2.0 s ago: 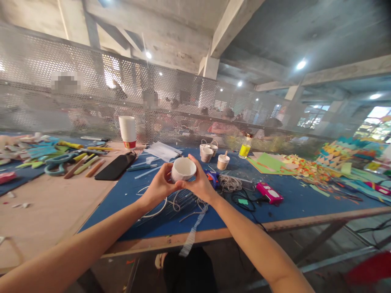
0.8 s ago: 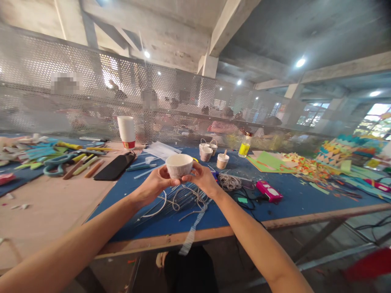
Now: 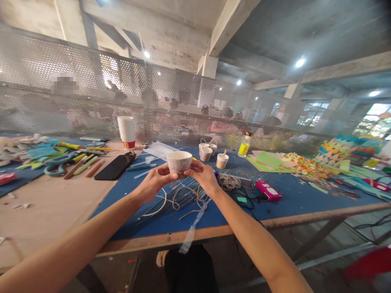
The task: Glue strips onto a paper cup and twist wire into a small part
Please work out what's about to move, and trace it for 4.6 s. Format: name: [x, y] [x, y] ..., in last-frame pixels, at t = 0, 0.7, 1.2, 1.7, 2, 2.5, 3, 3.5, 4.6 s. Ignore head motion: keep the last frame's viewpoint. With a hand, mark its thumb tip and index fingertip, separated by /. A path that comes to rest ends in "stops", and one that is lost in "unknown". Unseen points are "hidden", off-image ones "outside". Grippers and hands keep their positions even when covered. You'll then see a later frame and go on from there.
small white paper cup: [179, 162] [178, 167] [173, 173] [173, 174] [177, 169] [180, 163] [172, 167] [161, 165] [161, 164]
left hand: [179, 175]/[185, 166] [180, 178]/[169, 162] [180, 179]/[174, 159] [179, 180]/[174, 161] [181, 180]/[174, 161] [181, 180]/[178, 164] [174, 184]/[173, 165] [166, 177]/[163, 161] [162, 175]/[158, 164]
right hand: [186, 172]/[185, 163] [174, 183]/[186, 159] [182, 179]/[184, 159] [182, 181]/[184, 159] [182, 179]/[186, 159] [183, 175]/[185, 166] [182, 177]/[180, 168] [187, 171]/[184, 168] [187, 174]/[181, 170]

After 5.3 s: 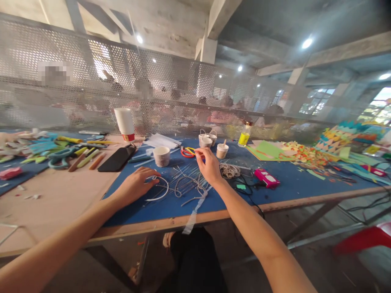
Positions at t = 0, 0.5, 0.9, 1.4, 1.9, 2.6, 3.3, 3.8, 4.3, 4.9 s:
thin silver wire: hidden hidden hidden hidden hidden hidden hidden hidden [171, 171] [180, 150]
curved white cord: [167, 189] [167, 189] [167, 189] [167, 189] [167, 189] [167, 189] [167, 189] [167, 189] [146, 185] [179, 177]
left hand: [159, 180]/[162, 177] [151, 174]/[154, 173] [145, 171]/[149, 166] [147, 172]/[152, 170] [147, 173]/[152, 171] [154, 176]/[157, 173] [155, 177]/[156, 175] [147, 168]/[150, 169] [139, 161]/[142, 162] [144, 163]/[147, 160]
right hand: [198, 155]/[194, 152] [197, 169]/[193, 168] [188, 177]/[185, 177] [179, 175]/[177, 176] [178, 176]/[177, 178] [175, 176]/[175, 177] [176, 171]/[176, 171] [171, 170]/[170, 168] [170, 172]/[169, 170] [180, 152]/[177, 151]

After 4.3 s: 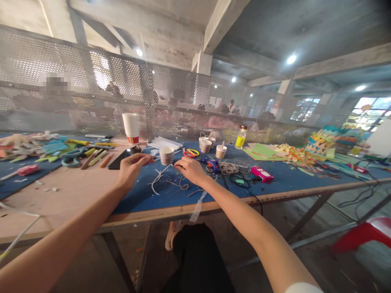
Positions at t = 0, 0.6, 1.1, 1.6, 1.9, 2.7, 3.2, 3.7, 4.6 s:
thin silver wire: [177, 167] [186, 146] [184, 126] [177, 153] [177, 151] [178, 151] [176, 154] stops
curved white cord: [160, 174] [189, 166] [177, 158] [184, 167] [189, 172] stops
left hand: [150, 156]/[152, 157] [155, 158]/[156, 156] [177, 156]/[179, 154] [176, 156]/[176, 158] [173, 158]/[173, 155] [170, 147]/[170, 148] [168, 148]/[167, 149] [168, 148]/[166, 149] [175, 156]/[174, 151]
right hand: [176, 167]/[175, 166] [186, 147]/[184, 147] [182, 142]/[179, 141] [179, 153]/[176, 153] [182, 152]/[179, 152] [183, 156]/[181, 157] [184, 160]/[181, 161] stops

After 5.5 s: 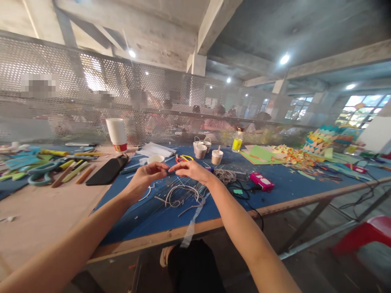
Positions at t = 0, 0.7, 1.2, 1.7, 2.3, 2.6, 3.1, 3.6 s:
thin silver wire: [169, 171] [169, 173] [168, 171] [168, 157] [163, 163] [169, 157] stops
left hand: [167, 173]/[168, 167] [166, 169]/[166, 166] [162, 166]/[163, 164] [153, 159]/[156, 156] [163, 172]/[162, 172] [161, 166]/[160, 167] stops
right hand: [176, 173]/[170, 172] [174, 177]/[169, 177] [173, 175]/[170, 177] [185, 159]/[183, 161] [169, 159]/[165, 160] [186, 149]/[185, 151] [183, 161]/[184, 157] [192, 163]/[193, 159]

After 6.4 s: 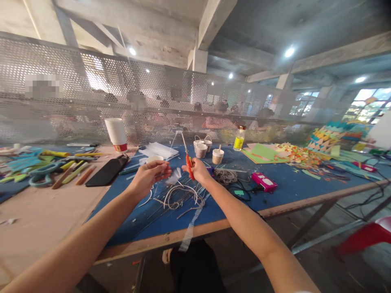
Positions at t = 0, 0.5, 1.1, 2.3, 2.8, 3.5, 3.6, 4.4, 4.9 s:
red and yellow scissors: [189, 163] [187, 172] [184, 182] stops
thin silver wire: [172, 146] [165, 144] [169, 144] [180, 156] [177, 168] [174, 163] [175, 157] [177, 163] [177, 167]
left hand: [169, 165]/[168, 164] [164, 164]/[165, 159] [166, 166]/[168, 163] [172, 173]/[174, 172] [173, 176]/[178, 172] [173, 173]/[175, 172] [172, 170]/[174, 169] [177, 174]/[180, 172] [177, 177]/[181, 176]
right hand: [181, 167]/[188, 165] [186, 175]/[192, 170] [182, 175]/[186, 172] [175, 167]/[172, 165] [178, 168]/[171, 165] [183, 162]/[176, 159] [188, 157]/[180, 154] [179, 160]/[178, 160] [180, 160]/[177, 160]

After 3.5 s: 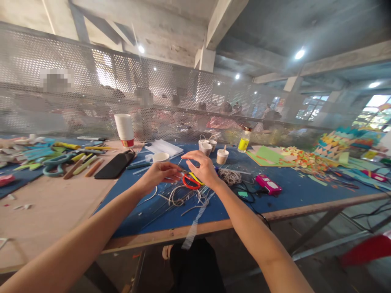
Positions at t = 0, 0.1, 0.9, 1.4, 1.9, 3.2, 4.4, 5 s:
thin silver wire: [181, 160] [182, 155] [183, 161] [183, 165] [185, 167] stops
left hand: [180, 170]/[181, 169] [179, 168]/[180, 167] [183, 171]/[185, 170] [183, 175]/[187, 174] [184, 177]/[189, 177] [184, 174]/[187, 174] stops
right hand: [190, 160]/[183, 157] [195, 156]/[187, 152] [186, 158]/[184, 158] [186, 158]/[183, 158] [188, 161]/[186, 161] [187, 161]/[183, 162] [186, 162]/[184, 164] [186, 161]/[182, 166]

